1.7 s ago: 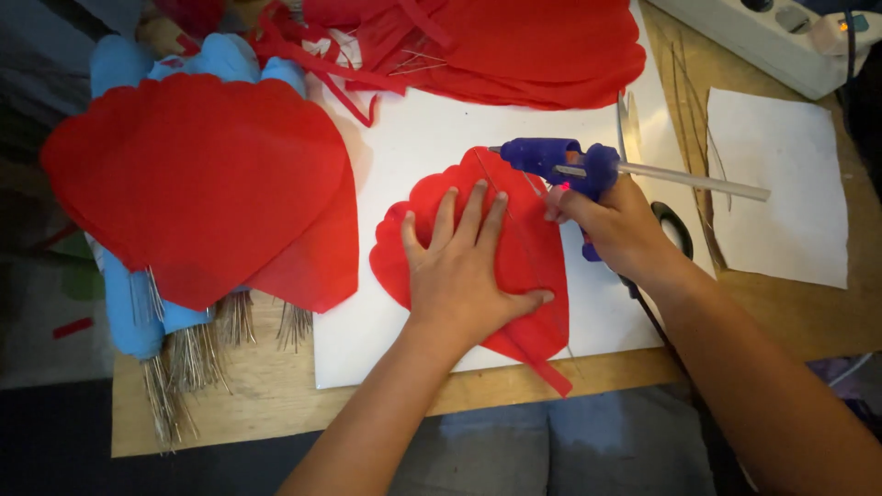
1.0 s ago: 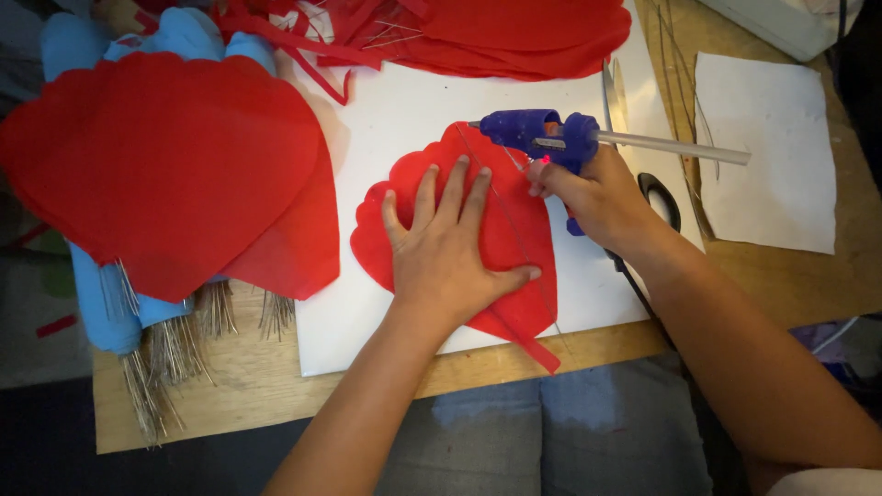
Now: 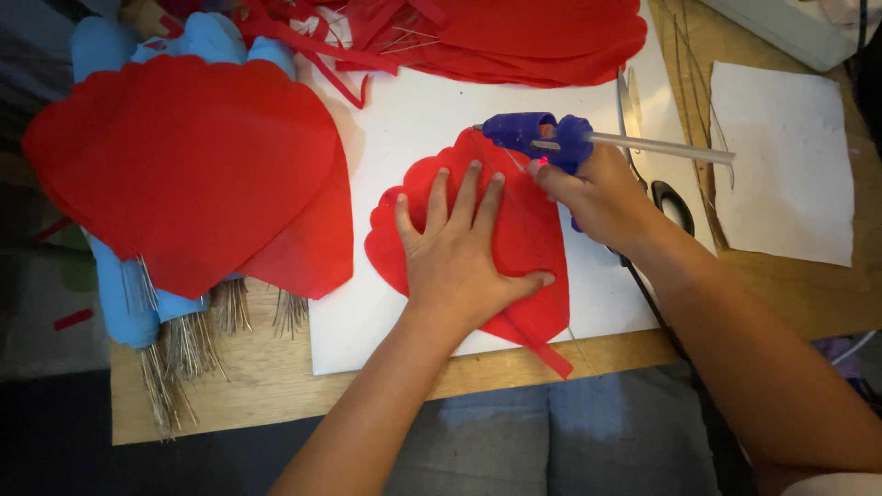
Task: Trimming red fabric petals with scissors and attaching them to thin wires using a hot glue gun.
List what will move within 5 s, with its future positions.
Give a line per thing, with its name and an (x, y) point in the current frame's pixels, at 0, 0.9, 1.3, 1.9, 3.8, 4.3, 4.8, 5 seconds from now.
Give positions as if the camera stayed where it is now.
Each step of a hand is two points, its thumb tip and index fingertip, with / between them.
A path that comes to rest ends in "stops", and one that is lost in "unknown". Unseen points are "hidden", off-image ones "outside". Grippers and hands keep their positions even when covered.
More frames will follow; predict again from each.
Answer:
blue hot glue gun: (551, 139) (539, 148) (534, 149) (750, 142) (757, 168) stops
right hand: (536, 162)/(538, 180) (536, 172)/(548, 186) (535, 170)/(515, 156) (734, 180)/(793, 158) outside unknown

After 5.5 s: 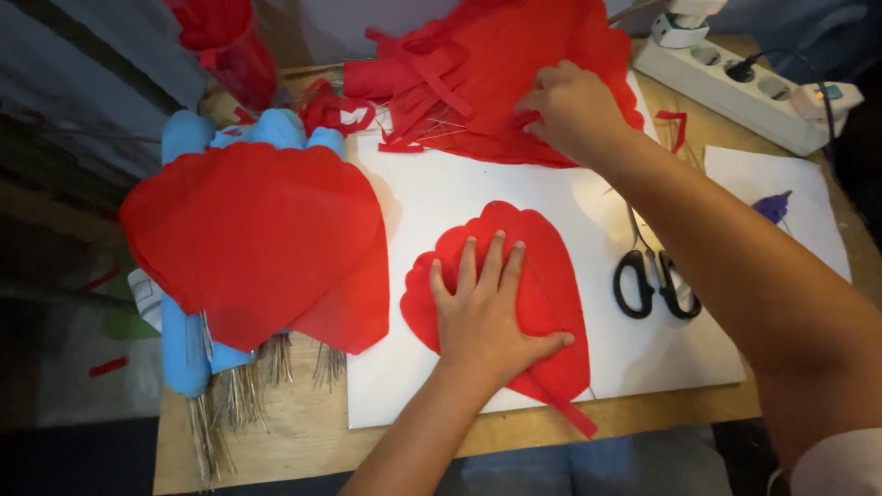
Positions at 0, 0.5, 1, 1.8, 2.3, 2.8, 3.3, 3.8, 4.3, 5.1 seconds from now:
narrow red fabric strip: hidden (536, 100) hidden hidden hidden hidden (531, 292) (526, 281) (528, 280) (537, 286)
left hand: (572, 338)/(517, 245) (572, 338)/(518, 245) (574, 338)/(518, 246) (572, 337)/(516, 244) (571, 336)/(517, 243) (572, 335)/(520, 240) (561, 332)/(507, 251) (558, 331)/(507, 252) stops
right hand: (531, 119)/(526, 105) (550, 63)/(544, 55) (623, 4)/outside (538, 105)/(530, 105) (534, 132)/(535, 133) unknown

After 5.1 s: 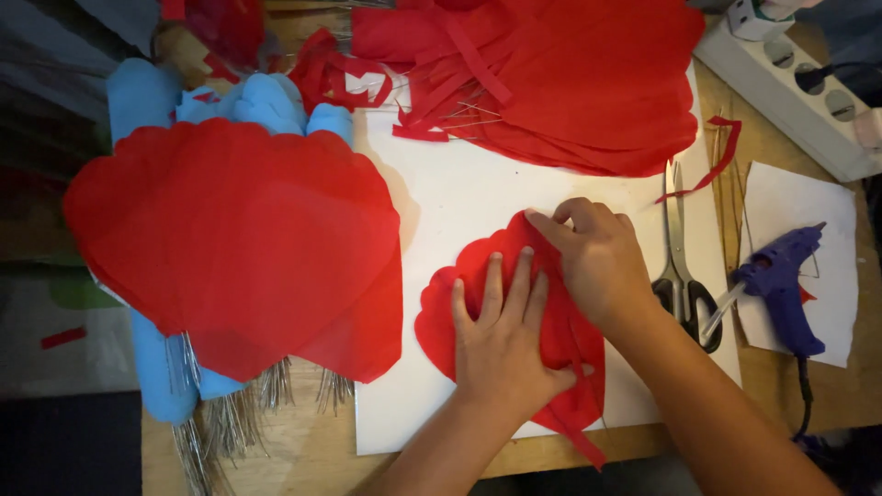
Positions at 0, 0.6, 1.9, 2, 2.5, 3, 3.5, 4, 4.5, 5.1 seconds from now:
blue hot glue gun: (777, 273) (777, 273) (777, 273) (777, 273) (777, 273) (777, 273) (777, 273) (777, 273) (777, 273) (867, 290)
narrow red fabric strip: (568, 324) (569, 326) (585, 351) (585, 351) (577, 348) (524, 187) (549, 182) stops
left hand: (578, 371)/(540, 272) (577, 375)/(542, 271) (588, 401)/(557, 299) (587, 399)/(560, 300) (593, 395)/(554, 297) (605, 385)/(561, 274) (608, 382)/(568, 275) (604, 385)/(569, 288) (608, 385)/(572, 281) (608, 385)/(568, 279)
right hand: (546, 244)/(536, 209) (548, 243)/(532, 214) (653, 255)/(669, 254) (663, 304)/(671, 311) (584, 361)/(612, 362) (563, 149)/(576, 147) (784, 238)/(774, 259) (558, 276)/(556, 269) (812, 314)/(872, 282) (858, 304)/(854, 297)

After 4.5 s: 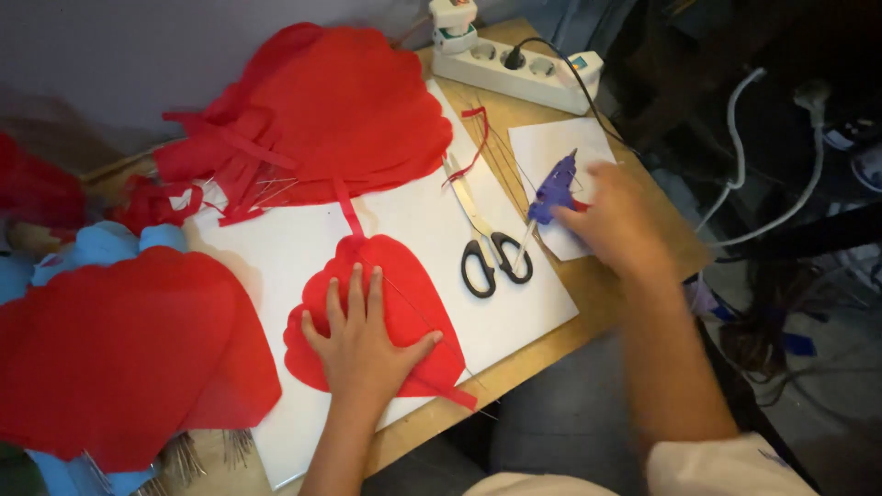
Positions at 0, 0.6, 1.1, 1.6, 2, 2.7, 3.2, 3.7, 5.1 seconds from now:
blue hot glue gun: (555, 193) (610, 181) (473, 264) (360, 234) (298, 201) (410, 260) (365, 265) (362, 266) (357, 278)
narrow red fabric strip: (347, 207) (347, 207) (347, 207) (347, 207) (316, 226) (337, 207) stops
left hand: (437, 333)/(377, 268) (440, 334)/(375, 268) (433, 338)/(367, 274) (425, 343)/(364, 277) stops
right hand: (546, 216)/(575, 177) (606, 193)/(610, 189) (476, 291)/(474, 272) (364, 271)/(348, 246) (323, 232)/(318, 229) (432, 274)/(433, 253) (401, 274)/(412, 268) (407, 272)/(415, 268) (422, 277)/(425, 272)

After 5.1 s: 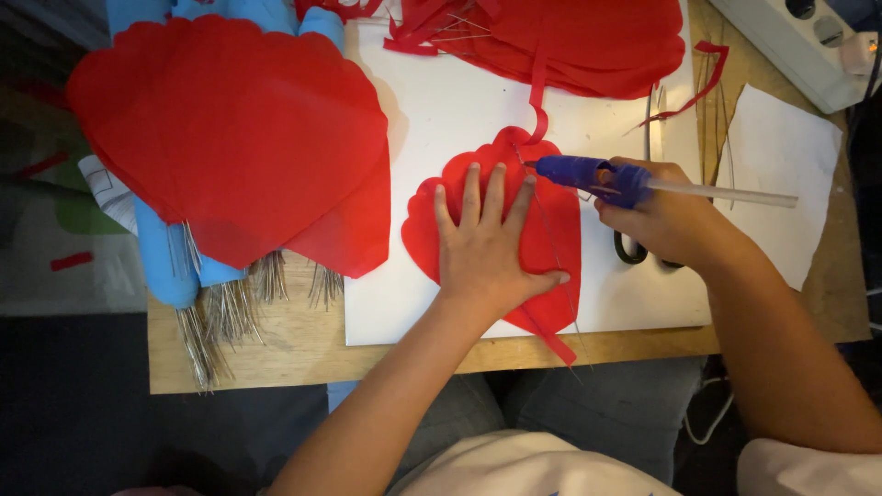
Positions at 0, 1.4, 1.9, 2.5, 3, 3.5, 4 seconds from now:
blue hot glue gun: (604, 179) hidden (743, 209) stops
narrow red fabric strip: (537, 87) (537, 87) (536, 150) (533, 164) (545, 182) (559, 159) (552, 144)
right hand: (602, 211)/(608, 206) (655, 172)/(652, 139) (539, 162)/(544, 159) (528, 190)/(531, 185) (535, 188)/(524, 172) (560, 186)/(522, 158) (554, 171)/(507, 141)

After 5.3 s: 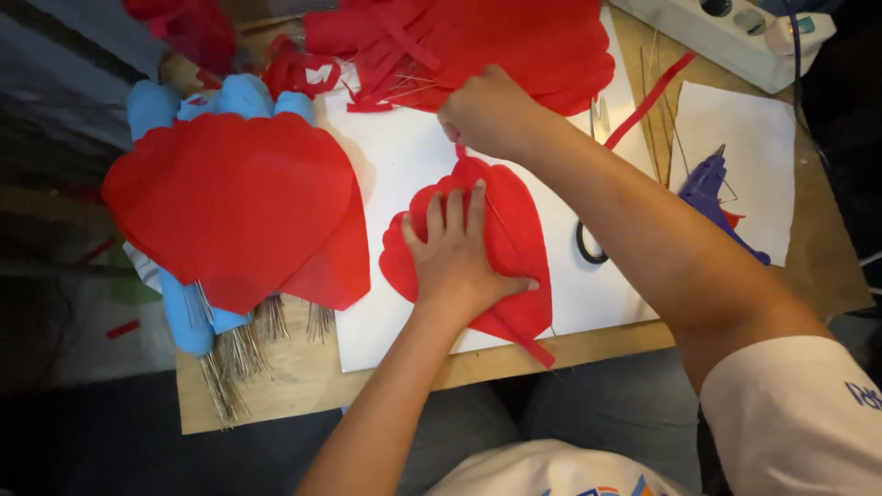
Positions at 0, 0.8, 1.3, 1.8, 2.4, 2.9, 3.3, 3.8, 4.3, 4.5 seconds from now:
blue hot glue gun: (706, 193) (705, 205) (728, 203) (828, 206) (817, 199) (777, 237) (745, 231) stops
narrow red fabric strip: (460, 147) (480, 149) stops
small white paper sheet: (735, 168) (735, 168) (749, 158) (767, 167) (709, 170) (719, 172) (719, 172) (719, 172) (719, 153) (716, 150)
right hand: (464, 131)/(465, 142) (708, 242)/(733, 198) (716, 231)/(747, 219) (785, 227)/(833, 200) (769, 198)/(761, 195) (761, 260)/(810, 241) (776, 264)/(787, 239) (691, 118)/(723, 111) (722, 75)/(724, 75) (725, 72)/(719, 78)

